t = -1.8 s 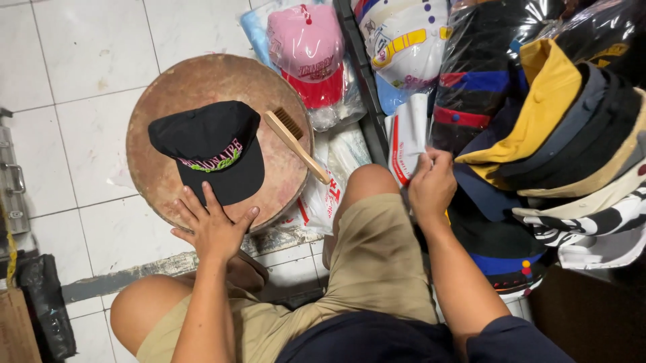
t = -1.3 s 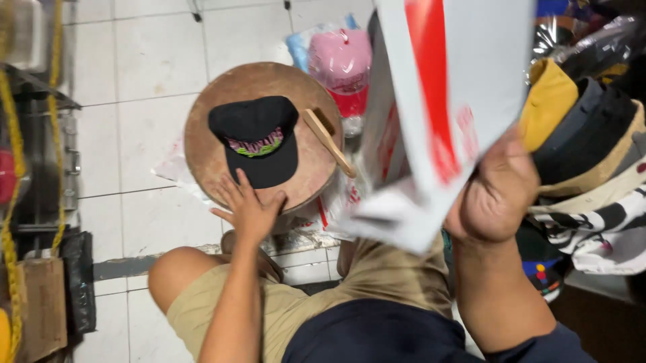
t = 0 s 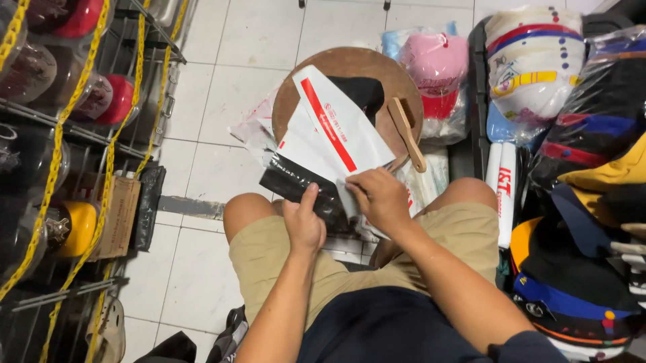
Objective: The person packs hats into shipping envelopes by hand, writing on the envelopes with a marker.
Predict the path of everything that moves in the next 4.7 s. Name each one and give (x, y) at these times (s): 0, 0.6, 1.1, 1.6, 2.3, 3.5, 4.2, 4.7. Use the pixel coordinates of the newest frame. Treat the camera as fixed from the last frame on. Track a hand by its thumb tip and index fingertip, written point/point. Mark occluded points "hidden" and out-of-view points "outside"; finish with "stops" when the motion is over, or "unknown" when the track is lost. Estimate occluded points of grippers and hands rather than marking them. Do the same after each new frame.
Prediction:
black cap with pink and green lettering: (361, 95) (361, 95) (361, 95) (343, 112) (352, 163) (387, 229) (370, 171) (356, 167)
white J&T Express mailer bag: (325, 146) (341, 177) (309, 181) (300, 206) (281, 130) (328, 120) (312, 120) (309, 117)
left hand: (312, 185)/(305, 174) (302, 203)/(291, 211) (283, 207)/(283, 222) (250, 241)/(258, 219) (248, 151)/(226, 132) (327, 171)/(329, 150) (323, 172)/(339, 159) (313, 173)/(318, 147)
right hand: (347, 187)/(347, 181) (383, 137)/(378, 132) (367, 163)/(350, 151) (366, 142)/(381, 134) (367, 171)/(369, 150) (410, 199)/(411, 191) (410, 165)/(409, 171) (375, 171)/(378, 172)

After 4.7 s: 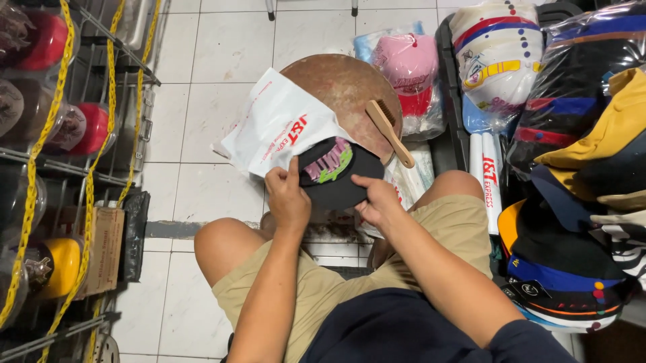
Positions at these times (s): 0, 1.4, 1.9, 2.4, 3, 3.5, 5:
white J&T Express mailer bag: (283, 129) (357, 143) (321, 152) (318, 158) (318, 158) (315, 160) (317, 148)
left hand: (294, 184)/(295, 158) (340, 217)/(340, 202) (308, 218)/(291, 208) (284, 177)/(270, 181) (303, 184)/(296, 185) (287, 182)/(272, 176) (298, 202)/(282, 196)
right hand: (357, 175)/(361, 175) (342, 208)/(346, 206) (331, 230)/(341, 229) (383, 163)/(385, 163) (366, 169)/(372, 172) (366, 167)/(381, 162) (346, 197)/(348, 203)

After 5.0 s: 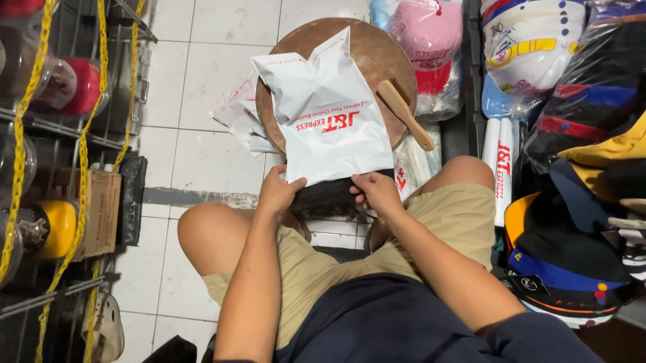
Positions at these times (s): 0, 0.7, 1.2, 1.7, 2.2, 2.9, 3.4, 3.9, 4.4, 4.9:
white J&T Express mailer bag: (328, 121) (329, 115) (333, 116) (332, 118) (328, 115) (322, 115) (323, 115) (322, 114) (316, 110) (315, 114)
left hand: (304, 178)/(288, 170) (292, 180)/(296, 181) (289, 181)/(294, 178) (275, 168)/(280, 173) (290, 159)/(297, 153) (294, 177)/(285, 162) (284, 178)/(282, 173) (267, 128)/(273, 133) (307, 131)/(293, 145) (318, 143)/(301, 110)
right hand: (355, 177)/(356, 183) (299, 197)/(295, 185) (339, 206)/(332, 185) (640, 132)/(630, 121) (444, 142)/(437, 151) (389, 150)/(382, 138) (380, 145)/(382, 144) (381, 113)/(381, 120) (347, 121)/(365, 134) (345, 120)/(342, 100)

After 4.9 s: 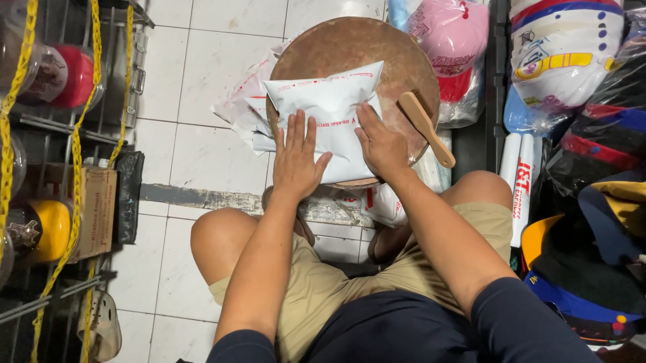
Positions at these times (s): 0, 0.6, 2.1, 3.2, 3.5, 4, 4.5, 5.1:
white J&T Express mailer bag: (327, 121) (333, 122) (334, 106) (325, 118) (220, 107) (229, 108) (259, 93) hidden
left hand: (328, 151)/(312, 117) (358, 177)/(349, 138) (356, 166)/(344, 136) (310, 140)/(293, 140) (220, 137)/(180, 146) (227, 129)/(217, 130) (260, 110)/(246, 112) (347, 176)/(330, 146)
right hand: (359, 129)/(356, 108) (388, 122)/(389, 113) (445, 197)/(456, 181) (361, 132)/(376, 127) (330, 148)/(337, 129) (341, 159)/(339, 143) (341, 162)/(338, 148) (446, 231)/(444, 217)

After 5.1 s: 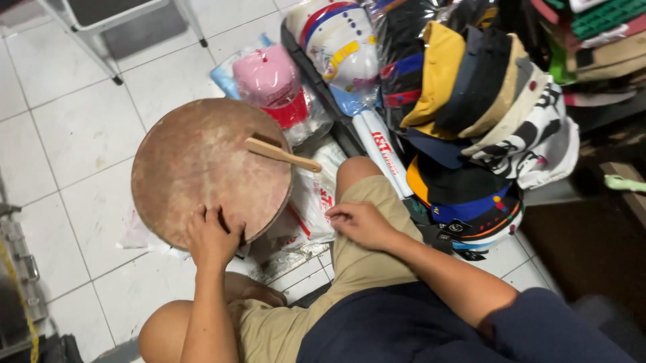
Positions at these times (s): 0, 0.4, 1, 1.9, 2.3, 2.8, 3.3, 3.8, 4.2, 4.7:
yellow cap: (436, 79) (436, 79) (413, 44) (188, 160) (181, 156) (160, 171) stops
white J&T Express mailer bag: (384, 151) (384, 151) (384, 151) (384, 151) (375, 130) (378, 128) (375, 131) (375, 129) (372, 123) (371, 126)
left hand: (245, 225)/(219, 209) (392, 141)/(377, 123) (364, 39)/(368, 44) (206, 188)/(165, 176) (221, 198)/(182, 185) (225, 200)/(186, 187) stops
right hand: (335, 225)/(328, 215) (430, 152)/(439, 142) (437, 163)/(445, 142) (382, 162)/(380, 158) (382, 154)/(388, 147) (388, 152)/(392, 147) (385, 150)/(387, 147) (384, 150)/(389, 146) (384, 144)/(384, 133) (377, 154)/(388, 156)

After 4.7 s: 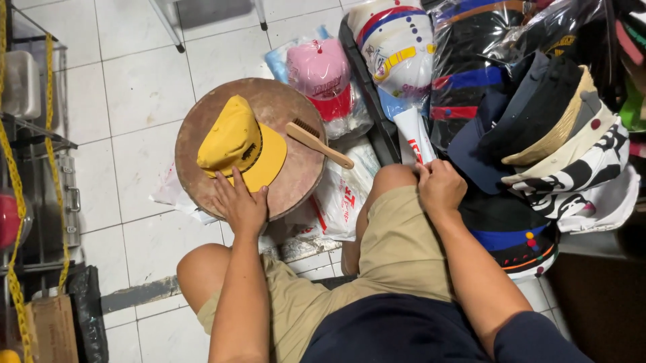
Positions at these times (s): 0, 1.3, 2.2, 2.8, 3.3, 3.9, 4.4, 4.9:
white J&T Express mailer bag: (416, 139) (330, 203) (277, 183) (268, 220) (281, 202) (271, 204) (267, 177) (241, 222)
left hand: (266, 188)/(235, 168) (314, 204)/(297, 187) (196, 214)/(194, 210) (159, 237)/(147, 236) (161, 202)/(151, 197) (179, 207)/(184, 195) (220, 187)/(180, 154) (138, 190)/(112, 185)
right hand: (417, 167)/(428, 171) (378, 169)/(357, 185) (361, 155)/(368, 147) (353, 180)/(369, 179) (352, 174)/(355, 170) (337, 196)/(341, 193) (334, 197)/(341, 191) (335, 267)/(323, 235)

